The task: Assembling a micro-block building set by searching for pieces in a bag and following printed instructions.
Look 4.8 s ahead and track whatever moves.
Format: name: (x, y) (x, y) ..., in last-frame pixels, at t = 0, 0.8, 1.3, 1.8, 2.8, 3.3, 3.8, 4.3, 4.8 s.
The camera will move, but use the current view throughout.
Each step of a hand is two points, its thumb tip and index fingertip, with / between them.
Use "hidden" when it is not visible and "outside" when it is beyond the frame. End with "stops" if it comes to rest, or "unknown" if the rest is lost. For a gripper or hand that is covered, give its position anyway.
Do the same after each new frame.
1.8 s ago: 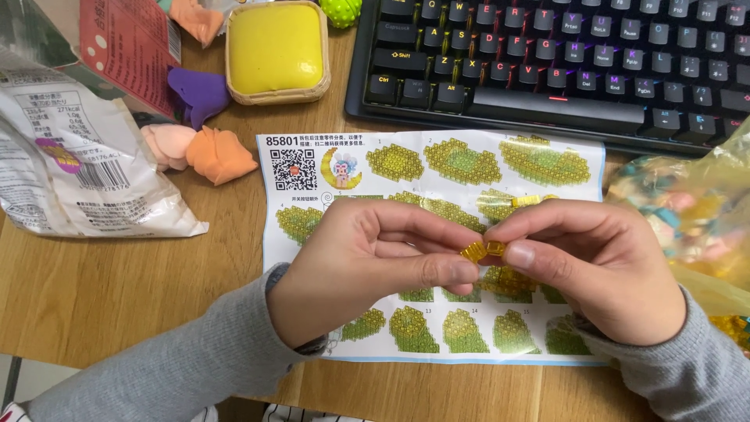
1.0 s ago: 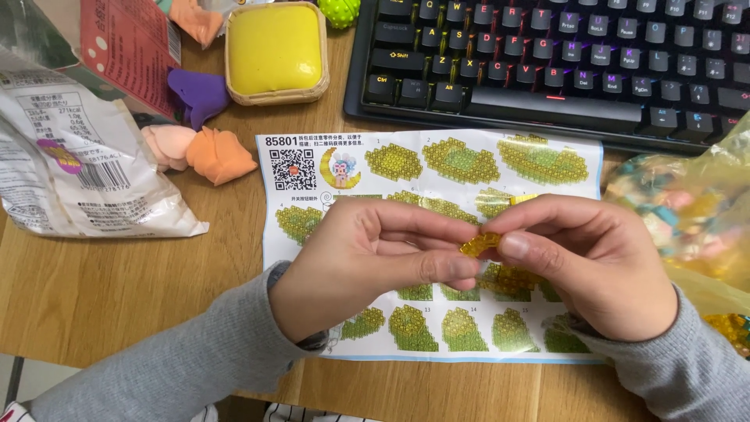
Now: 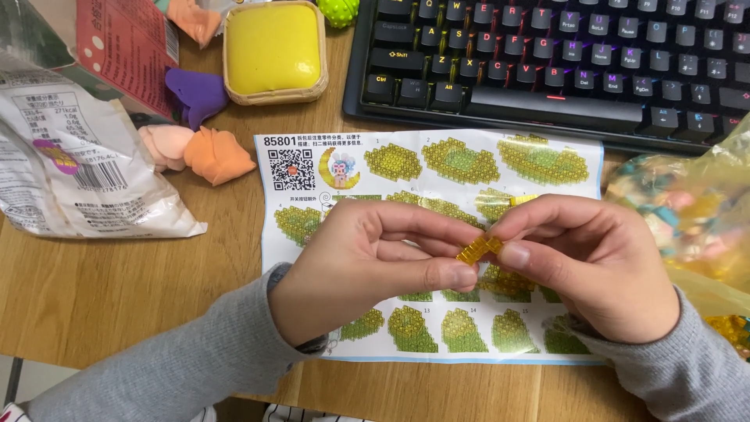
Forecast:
left hand: (465, 280)/(478, 234) (458, 269)/(477, 231) (461, 269)/(478, 234) (459, 269)/(476, 231) (461, 273)/(484, 239) (462, 268)/(479, 236) (466, 277)/(482, 240) (468, 285)/(484, 249) (465, 275)/(481, 241)

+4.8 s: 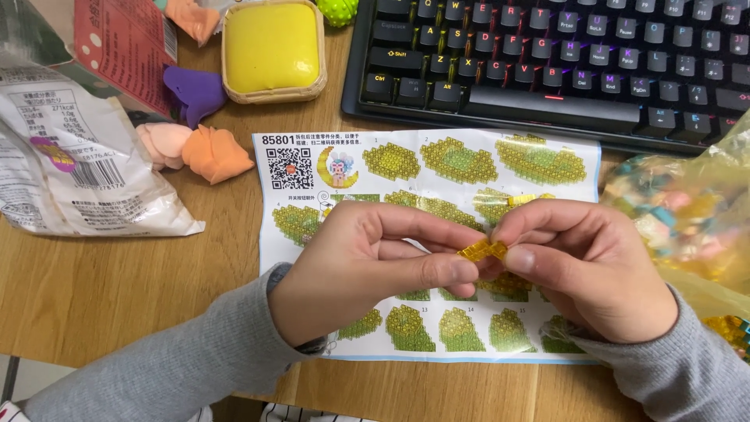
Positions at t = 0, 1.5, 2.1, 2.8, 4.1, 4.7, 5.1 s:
translucent yellow block strip: (483, 250) (482, 241) (481, 250) (484, 253) (489, 270) (474, 278) (472, 280)
left hand: (463, 274)/(479, 240) (462, 260)/(480, 240) (464, 276)/(483, 242) (467, 280)/(467, 255) (483, 306)/(470, 270) (481, 302)/(484, 259) (478, 301)/(489, 257)
right hand: (510, 255)/(497, 246) (512, 245)/(495, 234) (504, 254)/(496, 241) (501, 262)/(491, 245) (496, 278)/(492, 266) (485, 274)/(471, 270) (487, 284)/(472, 266)

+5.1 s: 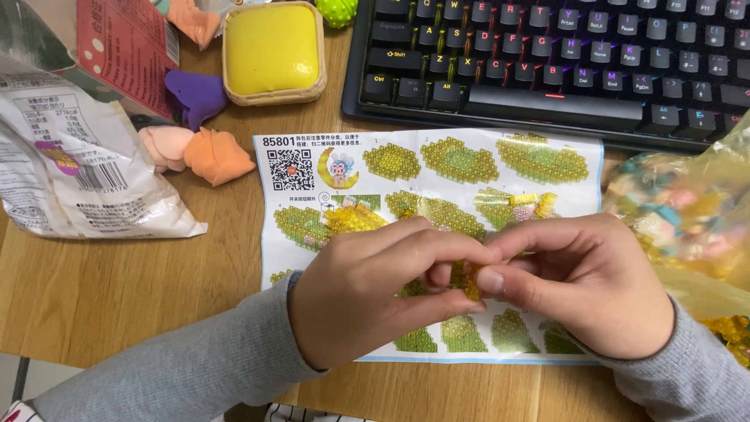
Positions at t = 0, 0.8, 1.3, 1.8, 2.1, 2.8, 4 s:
translucent yellow block strip: (471, 280) (468, 267) (461, 246) (447, 256) stops
yellowish plastic bag of micro-blocks: (693, 234) (693, 234) (693, 234) (693, 234) (693, 234) (693, 234) (727, 241)
left hand: (476, 301)/(486, 257) (474, 296)/(467, 252) (464, 269)/(462, 224) (446, 266)/(441, 216) (449, 333)/(453, 234) (729, 392)/outside (670, 332)/(652, 277)
right hand: (486, 284)/(471, 266) (487, 283)/(470, 270) (536, 245)/(509, 221) outside outside outside outside

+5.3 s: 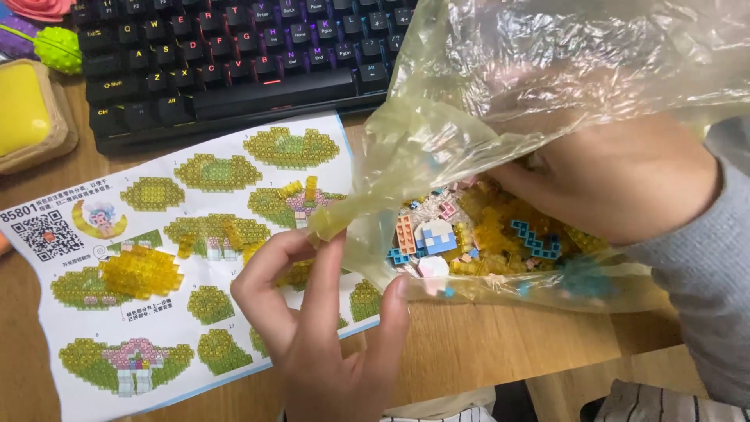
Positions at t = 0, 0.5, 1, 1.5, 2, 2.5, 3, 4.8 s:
yellowish plastic bag of micro-blocks: (551, 158) (542, 159) (540, 159) (536, 164) (545, 158) (556, 154) (556, 146) hidden
tiny translucent yellow brick: hidden hidden hidden hidden hidden hidden (428, 327) (329, 266)
left hand: (394, 280)/(349, 236) (396, 294)/(340, 233) (396, 289)/(331, 229) (406, 288)/(338, 236) (402, 294)/(334, 232) (405, 302)/(343, 243) (403, 344)/(399, 304) (320, 263)/(316, 261)
right hand: (490, 169)/(489, 139) (485, 172)/(568, 206) (464, 193)/(536, 191) (489, 200)/(563, 214) (471, 165)/(465, 172) (469, 184)/(471, 151) (450, 316)/(458, 289) unknown

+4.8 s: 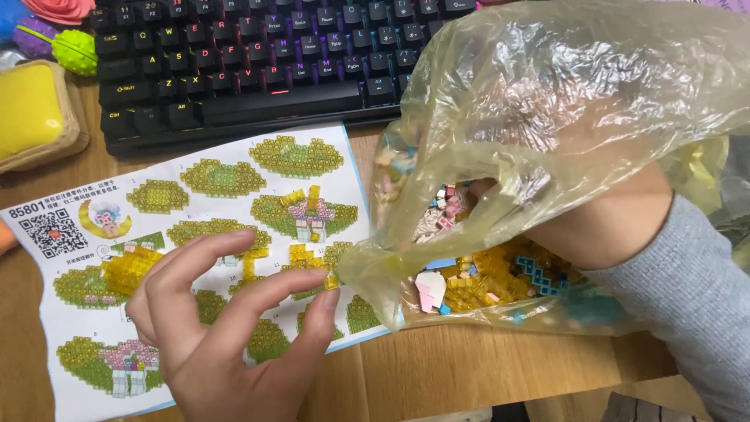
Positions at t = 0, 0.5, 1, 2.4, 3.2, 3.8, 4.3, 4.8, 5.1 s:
yellowish plastic bag of micro-blocks: hidden (554, 178) (557, 176) (559, 179) (559, 179) (575, 183) (541, 131) (496, 143) (498, 130)
tiny translucent yellow brick: (332, 281) (332, 283) (332, 282) (421, 331) (451, 326) hidden hidden hidden hidden
tiny translucent yellow brick: hidden hidden hidden (506, 296) (462, 330) hidden hidden hidden hidden
left hand: (323, 278)/(319, 277) (323, 281)/(316, 277) (329, 281)/(320, 284) (429, 329)/(413, 330) (437, 314)/(431, 334) (448, 277)/(435, 254) (325, 169)/(351, 125) (338, 176)/(326, 139) (292, 174)/(335, 140)

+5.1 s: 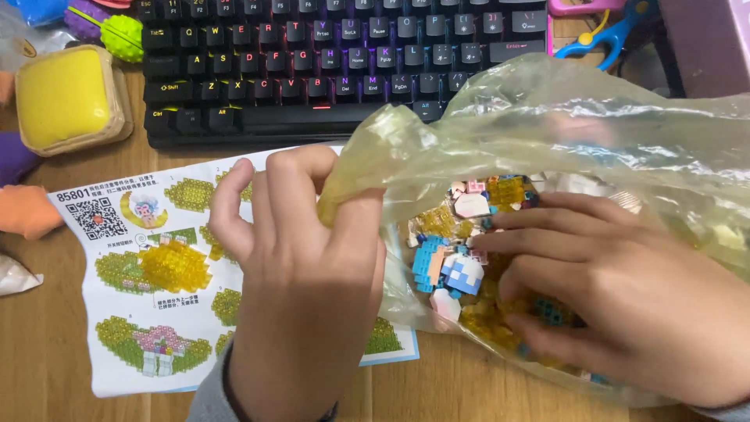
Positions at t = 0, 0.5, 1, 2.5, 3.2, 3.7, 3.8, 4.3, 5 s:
yellowish plastic bag of micro-blocks: (545, 217) (572, 222) (578, 249) (582, 253) (595, 265) (592, 269) (599, 270) (605, 256) (613, 263)
tiny translucent yellow brick: hidden hidden (513, 386) (624, 421) outside (643, 400) (670, 403) (692, 386) (694, 393)
left hand: (317, 215)/(365, 189) (463, 213)/(430, 281) (494, 369)/(521, 353) (484, 394)/(431, 408) (528, 403)/outside (515, 344)/(486, 359) (504, 329)/(464, 357) (535, 347)/(578, 337) (610, 346)/(605, 384)
right hand: (507, 322)/(511, 309) (515, 353)/(514, 339) (521, 403)/(514, 375) (629, 421)/(625, 418) outside/(635, 389) (647, 419)/(662, 387) (667, 421)/(687, 399) (693, 405)/(718, 380) (697, 408)/(717, 385)

